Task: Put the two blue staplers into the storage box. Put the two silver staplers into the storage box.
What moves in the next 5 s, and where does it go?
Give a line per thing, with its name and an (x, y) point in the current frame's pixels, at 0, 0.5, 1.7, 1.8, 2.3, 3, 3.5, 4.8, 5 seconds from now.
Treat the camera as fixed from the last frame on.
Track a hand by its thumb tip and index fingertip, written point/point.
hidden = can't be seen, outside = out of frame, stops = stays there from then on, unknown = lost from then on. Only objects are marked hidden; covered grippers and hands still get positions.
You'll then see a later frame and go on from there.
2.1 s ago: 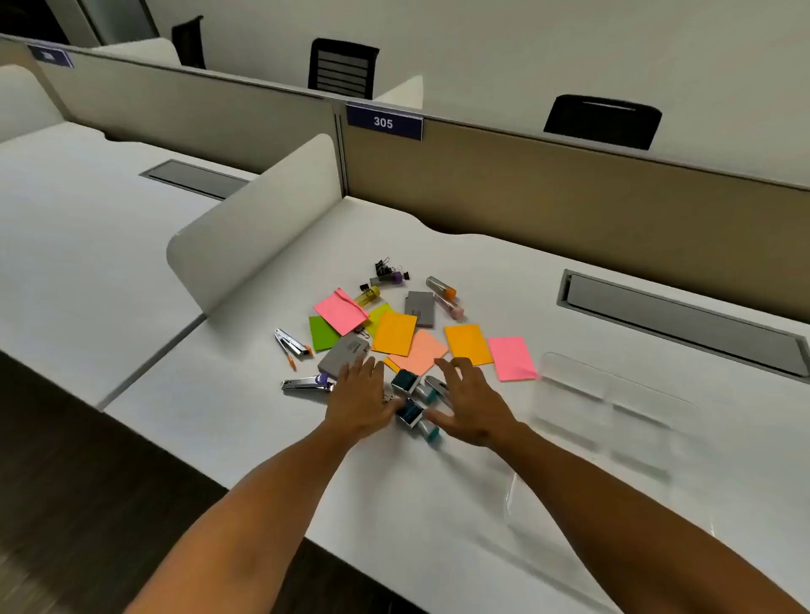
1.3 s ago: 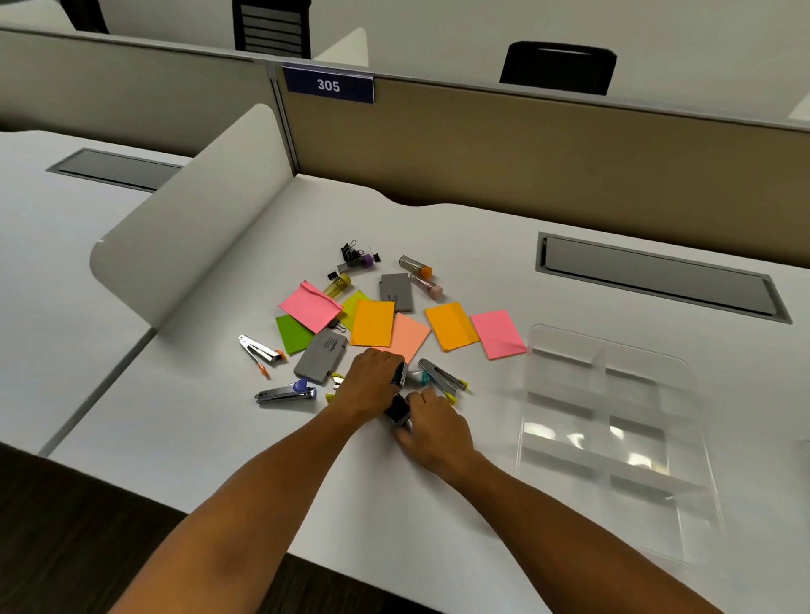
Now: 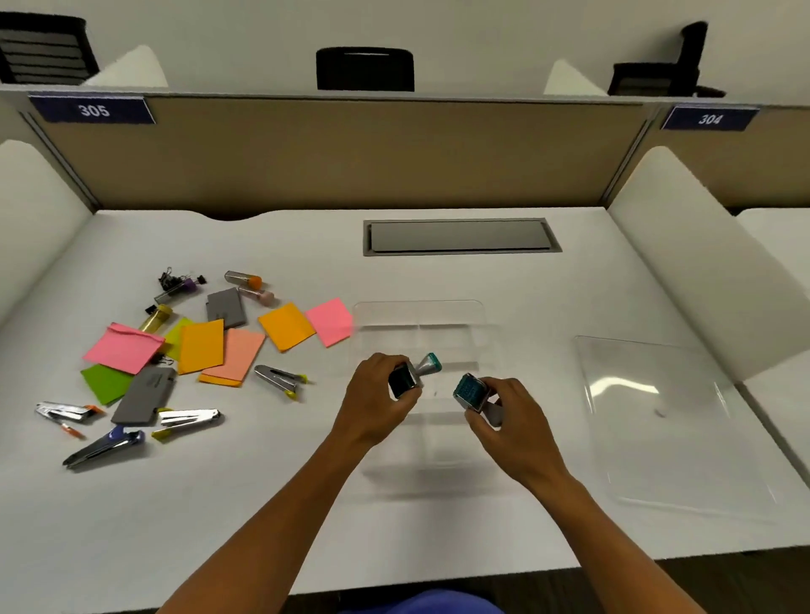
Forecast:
teal and gray stamp-like stapler: (413, 373) (487, 423) (461, 445) stops
teal and gray stamp-like stapler: (477, 396) (537, 412) (460, 414) (452, 419) (445, 420) (449, 417) (451, 417) (476, 416) (476, 416)
left hand: (423, 393)/(415, 368) (475, 433)/(472, 424) (437, 410)/(431, 396) (433, 410)/(428, 397) (424, 407)/(421, 397) (424, 406)/(421, 396) (421, 413)/(417, 401) (251, 457)/(240, 438) (221, 447)/(209, 426)
right hand: (473, 413)/(481, 385) (528, 425)/(540, 399) (464, 428)/(464, 399) (458, 434)/(459, 408) (446, 437)/(452, 417) (461, 432)/(456, 401) (445, 419)/(443, 391) (315, 423)/(310, 379) (280, 420)/(280, 374)

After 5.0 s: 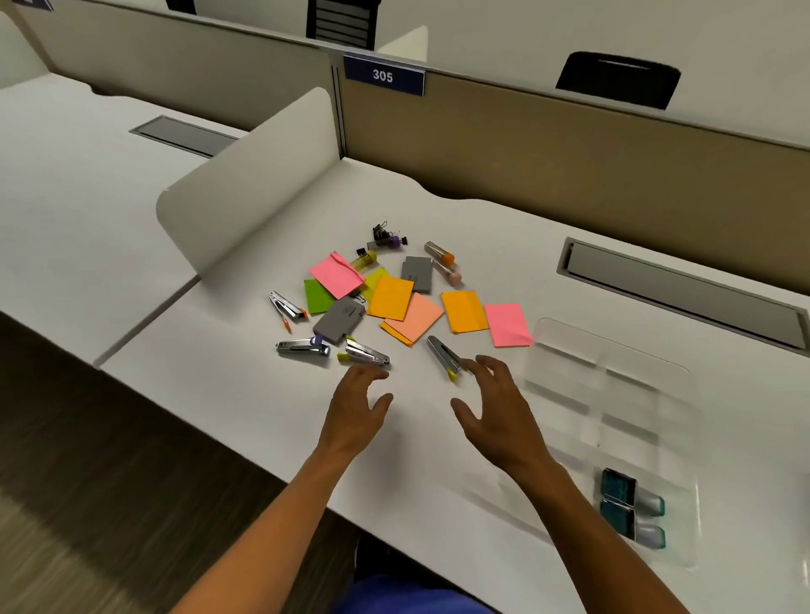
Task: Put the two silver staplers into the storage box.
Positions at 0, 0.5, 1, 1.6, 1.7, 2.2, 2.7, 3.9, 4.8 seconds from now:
silver stapler with yellow ends: (363, 353) (363, 353) (374, 356) (388, 360) (394, 362) (442, 369) (528, 416) (547, 478) (548, 485)
silver stapler with yellow ends: (444, 357) (444, 357) (444, 358) (446, 365) (456, 369) (521, 362) (594, 395) (626, 439) (616, 434)
left hand: (390, 394)/(386, 371) (374, 368)/(378, 345) (363, 365)/(372, 349) (392, 370)/(388, 349) (398, 373)/(391, 350) (451, 377)/(438, 354) (532, 428)/(528, 395) (540, 476)/(541, 458) (544, 471)/(554, 451)
right hand: (452, 398)/(465, 357) (429, 373)/(453, 342) (441, 376)/(459, 364) (450, 379)/(462, 370) (455, 378)/(467, 364) (518, 370)/(533, 357) (582, 394)/(600, 378) (605, 439)/(626, 421) (592, 434)/(609, 416)

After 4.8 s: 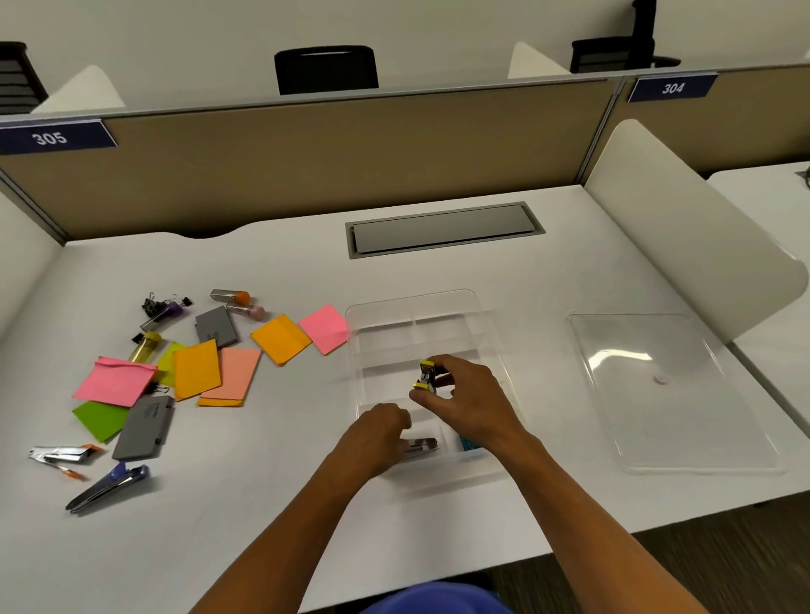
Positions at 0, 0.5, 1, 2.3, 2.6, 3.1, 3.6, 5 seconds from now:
silver stapler with yellow ends: (416, 446) (394, 451) stops
silver stapler with yellow ends: (428, 377) (393, 406) (385, 421) hidden hidden (395, 428) stops
silver stapler with blue end: (108, 486) (108, 486) (108, 486) (108, 486) (108, 486) (108, 486) (125, 480) (160, 446)
left hand: (406, 438)/(408, 415) (352, 457)/(355, 436) (316, 472)/(322, 455) (275, 477)/(276, 460) (207, 487)/(205, 469) (118, 504)/(92, 481) (110, 492)/(106, 485) (62, 494)/(81, 438)
right hand: (409, 390)/(419, 365) (376, 417)/(380, 394) (382, 430)/(394, 424) (333, 406)/(325, 396) (257, 423)/(248, 396) (149, 464)/(140, 440) (137, 486)/(140, 461) (132, 457)/(151, 420)

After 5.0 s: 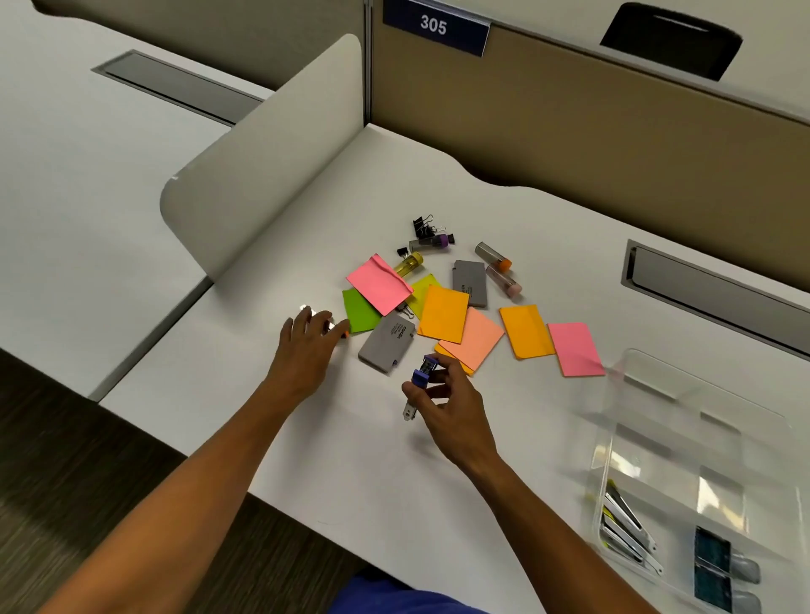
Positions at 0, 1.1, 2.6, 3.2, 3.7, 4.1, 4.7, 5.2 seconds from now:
silver stapler with blue end: (420, 385) (685, 482) (620, 540) stops
silver stapler with orange ends: (323, 323) (545, 441) (667, 501) (636, 506) (620, 501) (622, 501) stops
left hand: (310, 357)/(341, 320) (534, 446)/(531, 408) (654, 520)/(660, 475) (633, 530)/(629, 465) (631, 545)/(618, 463) (628, 542)/(616, 463) stops
right hand: (405, 385)/(427, 359) (664, 479)/(689, 441) (656, 518)/(663, 475) (635, 511)/(634, 489) (621, 510)/(622, 490) (612, 509)/(621, 501) (613, 507)/(619, 503) (624, 513)/(633, 502)

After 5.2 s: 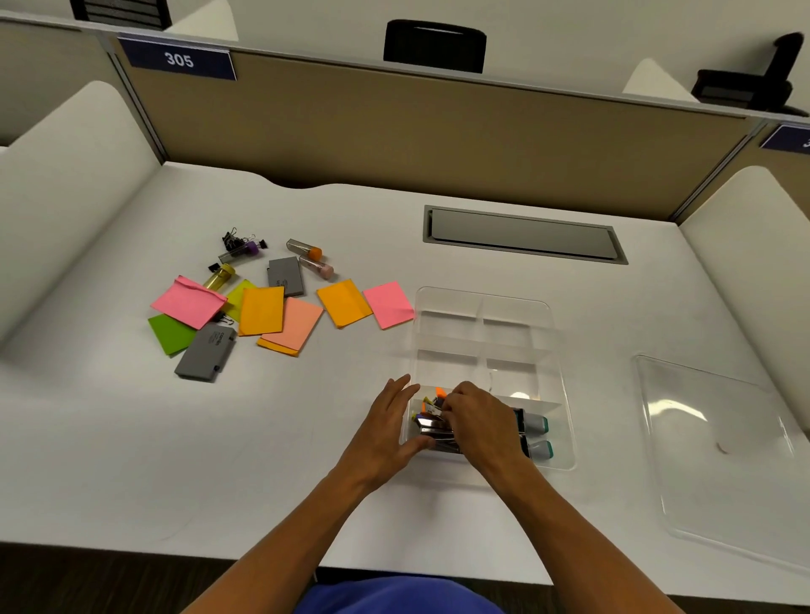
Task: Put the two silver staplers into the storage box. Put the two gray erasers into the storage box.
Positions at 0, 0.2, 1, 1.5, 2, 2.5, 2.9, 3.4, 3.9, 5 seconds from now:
flat gray rectangular eraser: (205, 352) (205, 352) (205, 352) (205, 352) (205, 352) (208, 346) (220, 342) (292, 309) (382, 295) (415, 316)
flat gray rectangular eraser: (286, 276) (286, 276) (286, 276) (286, 276) (286, 276) (286, 276) (286, 276) (286, 276) (289, 270) (298, 259)
left hand: (433, 434)/(416, 381) (434, 434)/(416, 380) (416, 422)/(392, 374) (324, 389)/(297, 348) (244, 372)/(213, 341) (222, 366)/(185, 347) (240, 358)/(200, 337) (293, 333)/(261, 290) (299, 284)/(273, 251) (305, 272)/(287, 238)
right hand: (438, 417)/(446, 406) (434, 410)/(442, 399) (437, 379)/(429, 372) (348, 360)/(340, 348) (277, 350)/(273, 334) (250, 352)/(252, 335) (235, 353)/(246, 334) (301, 321)/(297, 310) (384, 310)/(385, 297) (419, 335)/(418, 313)

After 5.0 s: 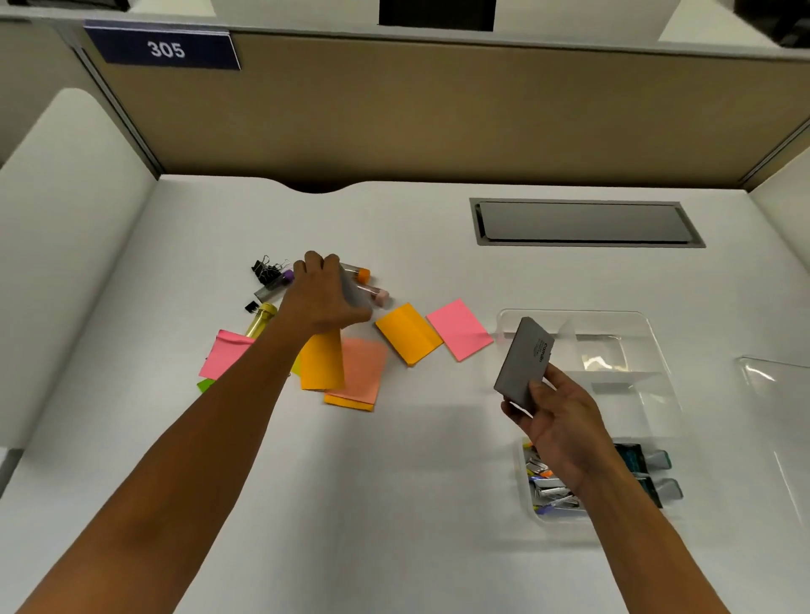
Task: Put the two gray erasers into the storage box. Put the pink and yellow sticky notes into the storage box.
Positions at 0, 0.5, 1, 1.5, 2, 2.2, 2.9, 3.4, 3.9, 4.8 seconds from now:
flat gray rectangular eraser: (524, 363) (586, 380) (747, 428) outside (796, 416) (732, 392) (631, 414) (626, 421) (637, 419) (637, 419)
flat gray rectangular eraser: (353, 292) (461, 323) (588, 356) (635, 394) (629, 412) (634, 417) hidden hidden hidden hidden
left hand: (370, 312)/(337, 268) (498, 352)/(445, 287) (572, 355)/(567, 336) (620, 389)/(617, 375) (623, 405)/(614, 395) (623, 406)/(616, 392) (582, 389)/(569, 370) (548, 401)/(529, 382) (493, 405)/(476, 393) (377, 376)/(307, 356)
right hand: (528, 384)/(521, 357) (584, 388)/(579, 361) (730, 404)/(695, 406) outside/(775, 414) (749, 406)/(767, 384) (692, 408)/(715, 366) (629, 439)/(614, 388) (634, 431)/(612, 389) (552, 397)/(544, 380) (433, 346)/(452, 299)

